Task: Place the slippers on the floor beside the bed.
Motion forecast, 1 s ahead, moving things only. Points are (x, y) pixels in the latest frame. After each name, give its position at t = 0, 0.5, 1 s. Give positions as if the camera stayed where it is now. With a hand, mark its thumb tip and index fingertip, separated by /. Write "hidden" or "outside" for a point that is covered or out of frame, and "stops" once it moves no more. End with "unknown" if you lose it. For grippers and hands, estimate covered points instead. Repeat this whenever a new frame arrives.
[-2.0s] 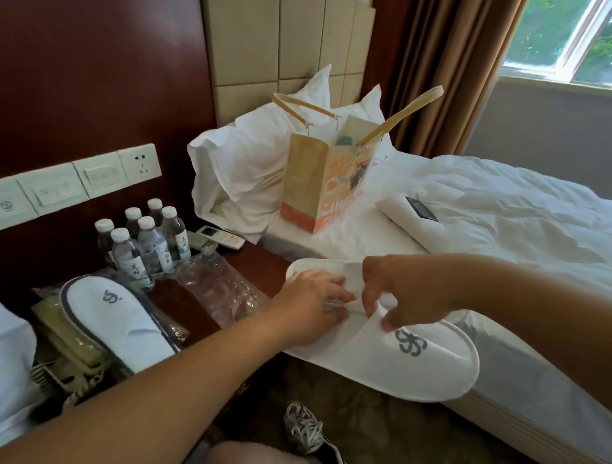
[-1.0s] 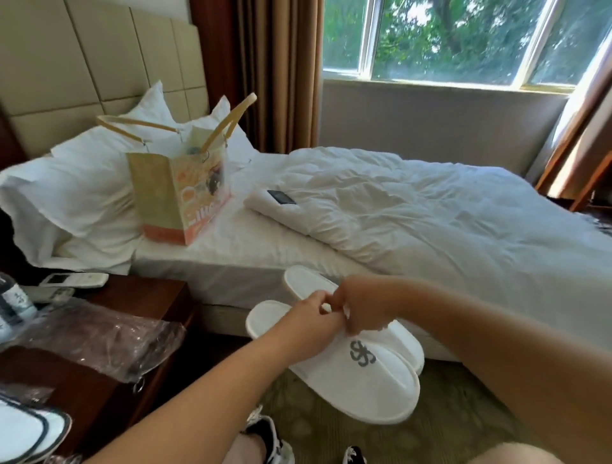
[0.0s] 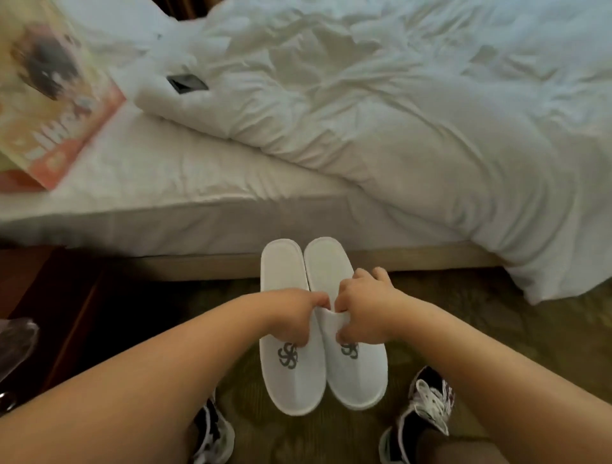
all-white slipper: (290, 330) (310, 344) (327, 347)
all-white slipper: (344, 325) (349, 333) (358, 339)
left hand: (306, 342)/(329, 311) (316, 349)/(338, 328) (337, 348)/(349, 330)
right hand: (334, 333)/(339, 323) (340, 339)/(347, 337) (350, 347)/(349, 333)

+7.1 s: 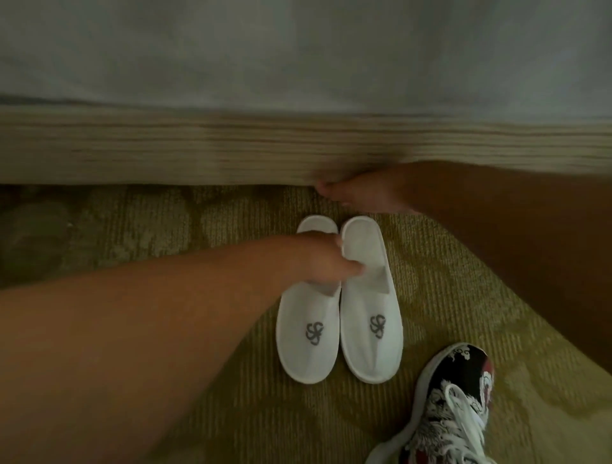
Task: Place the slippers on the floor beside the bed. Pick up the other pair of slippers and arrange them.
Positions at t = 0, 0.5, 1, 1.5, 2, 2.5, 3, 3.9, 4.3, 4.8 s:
left hand: (366, 268)/(338, 239) (64, 331)/(95, 202) unknown

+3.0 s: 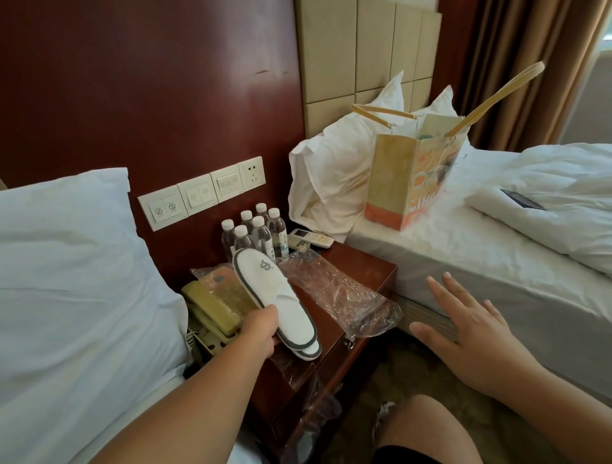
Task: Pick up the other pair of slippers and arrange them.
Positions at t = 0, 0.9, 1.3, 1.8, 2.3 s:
white slipper with black trim: (274, 298) (448, 207) (540, 200) (552, 206) (576, 194)
white slipper with black trim: (308, 352) (518, 347) outside outside (588, 200)
left hand: (274, 310)/(275, 311) (481, 225)/(461, 196) outside outside outside/(592, 158)
right hand: (416, 322)/(428, 271) (491, 231)/(590, 145) outside outside outside

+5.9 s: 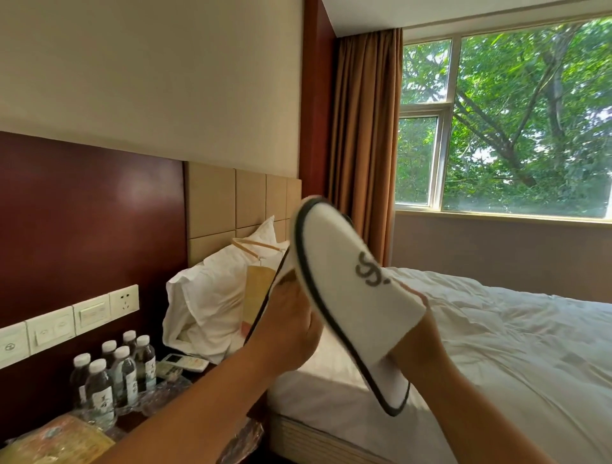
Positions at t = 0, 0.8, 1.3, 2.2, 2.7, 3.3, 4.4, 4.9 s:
white slipper with black trim: (359, 304) (421, 279) (403, 280) (354, 282) (349, 283) (380, 277) (404, 285) (391, 284)
white slipper with black trim: (273, 297) (326, 307) (320, 328) (281, 283) (289, 294) (313, 304) (303, 293) (310, 290)
left hand: (312, 306)/(318, 281) (333, 316)/(339, 299) (333, 326)/(335, 311) (326, 284)/(306, 290) (329, 276)/(309, 262) (355, 286)/(335, 266) (325, 281)/(326, 273) (326, 285)/(312, 263)
right hand: (369, 296)/(363, 293) (388, 267)/(376, 271) (370, 280)/(361, 281) (387, 278)/(374, 279) (361, 287)/(350, 285) (365, 282)/(355, 259) (380, 283)/(385, 280) (368, 280)/(375, 267)

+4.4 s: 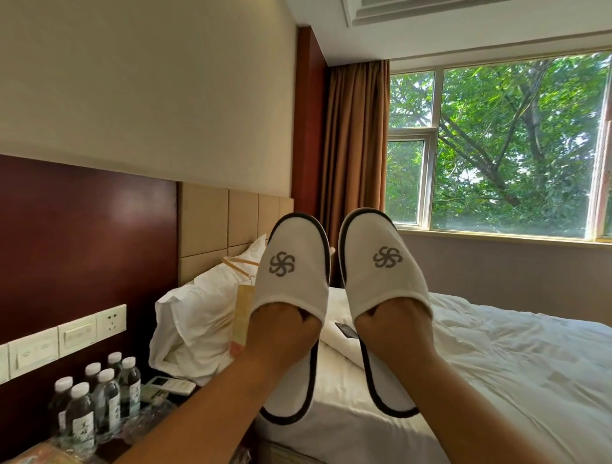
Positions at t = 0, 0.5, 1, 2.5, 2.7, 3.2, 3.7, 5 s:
white slipper with black trim: (385, 306) (375, 305) (365, 314) (387, 264) (381, 257) (389, 269) (398, 280) (516, 222)
white slipper with black trim: (290, 314) (297, 311) (298, 311) (380, 340) (383, 336) (385, 346) (388, 359) (507, 264)
left hand: (312, 302)/(312, 294) (313, 306)/(300, 285) (315, 314)/(313, 303) (290, 252)/(302, 269) (282, 255)/(300, 271) (279, 259)/(301, 276) (283, 264)/(307, 279) (440, 212)/(450, 229)
right hand: (363, 304)/(368, 302) (353, 301)/(360, 289) (336, 331)/(338, 334) (355, 297)/(357, 258) (380, 296)/(375, 274) (351, 303)/(357, 288) (336, 314)/(361, 309) (507, 235)/(501, 230)

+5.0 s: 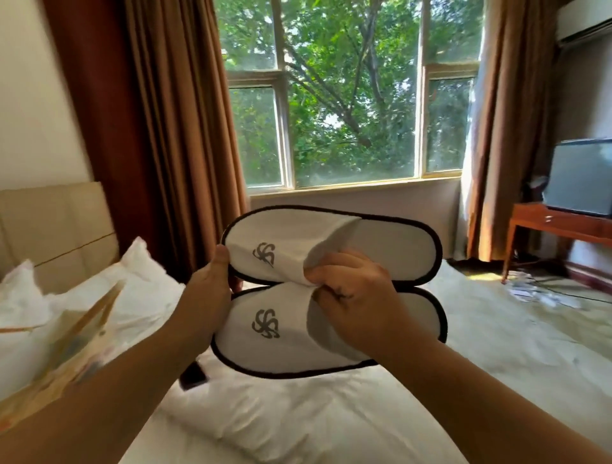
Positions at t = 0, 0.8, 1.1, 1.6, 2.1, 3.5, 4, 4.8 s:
white slipper with black trim: (332, 247) outside outside outside outside outside outside (517, 122)
white slipper with black trim: (325, 330) outside outside outside outside outside outside (520, 136)
left hand: (217, 243)/(243, 267) outside outside outside outside outside (601, 96)/(604, 106) (489, 122)/(489, 132)
right hand: (317, 284)/(308, 273) outside outside outside outside outside outside (518, 124)/(511, 123)

